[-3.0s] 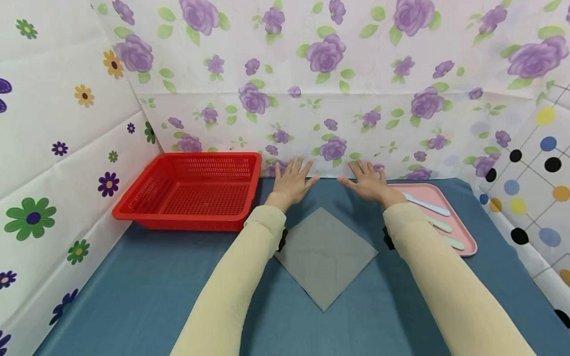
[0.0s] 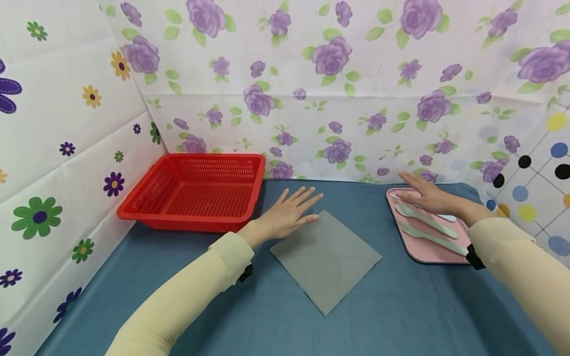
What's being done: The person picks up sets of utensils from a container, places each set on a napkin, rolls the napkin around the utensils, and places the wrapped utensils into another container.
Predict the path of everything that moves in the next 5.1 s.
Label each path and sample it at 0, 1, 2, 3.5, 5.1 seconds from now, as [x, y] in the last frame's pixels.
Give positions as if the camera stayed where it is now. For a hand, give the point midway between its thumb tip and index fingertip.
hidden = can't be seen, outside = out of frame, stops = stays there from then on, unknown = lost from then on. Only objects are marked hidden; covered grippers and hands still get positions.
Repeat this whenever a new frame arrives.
left hand: [315, 206] [312, 228] [301, 253] [298, 261] unknown
right hand: [391, 183] [406, 183] [418, 183] [423, 190] unknown

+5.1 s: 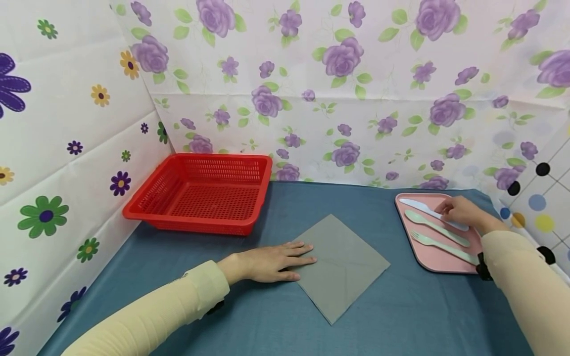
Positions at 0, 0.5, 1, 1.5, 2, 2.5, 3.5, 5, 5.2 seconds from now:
light blue plastic knife: hidden [436, 213] [437, 211] [435, 207] [433, 202] [420, 202] [396, 206] [366, 213] [362, 215]

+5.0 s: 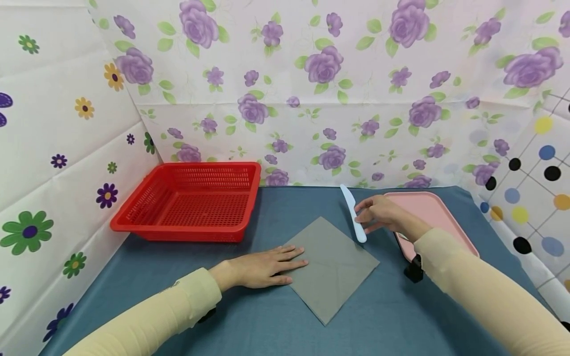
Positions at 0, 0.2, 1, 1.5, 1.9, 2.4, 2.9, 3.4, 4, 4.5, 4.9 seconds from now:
light blue plastic knife: [354, 214] [349, 216] [333, 219] [326, 222] [317, 227] [313, 231] stops
right hand: [348, 215] [345, 217] [329, 221] [321, 224] [312, 228] [308, 233] [307, 234] [308, 236] [310, 232] [323, 221] [333, 219]

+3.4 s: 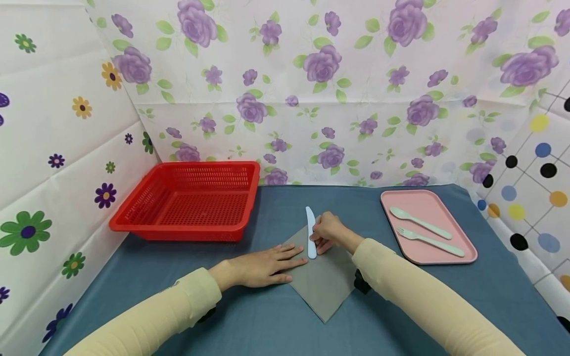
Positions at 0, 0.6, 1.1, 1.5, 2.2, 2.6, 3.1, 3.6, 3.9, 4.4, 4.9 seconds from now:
right hand: [307, 235] [309, 230] [322, 219] [332, 218] [353, 212] [365, 207] [378, 202] [386, 200] [390, 200] [399, 202] [406, 202]

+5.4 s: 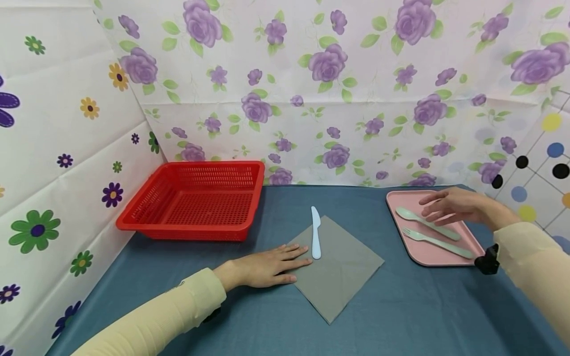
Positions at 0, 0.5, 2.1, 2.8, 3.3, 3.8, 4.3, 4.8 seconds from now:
pale green plastic fork: [437, 242] [437, 242] [437, 242] [442, 247] [445, 246] [439, 235] [434, 232] [423, 226]
right hand: [415, 205] [422, 217] [421, 235] [421, 240] [424, 237] [420, 226] [417, 222] [404, 216]

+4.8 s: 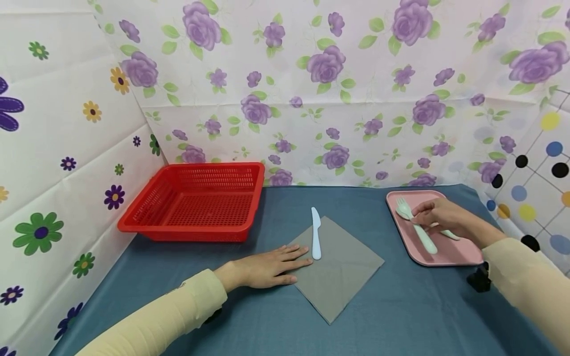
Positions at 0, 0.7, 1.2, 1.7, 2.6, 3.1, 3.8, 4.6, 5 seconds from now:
pale green plastic fork: [416, 225] [401, 220] [390, 217] [379, 215] [364, 214] [356, 215] [341, 217] [334, 218] [329, 225]
right hand: [404, 216] [390, 212] [381, 210] [370, 209] [358, 208] [350, 208] [336, 211] [329, 213] [324, 219]

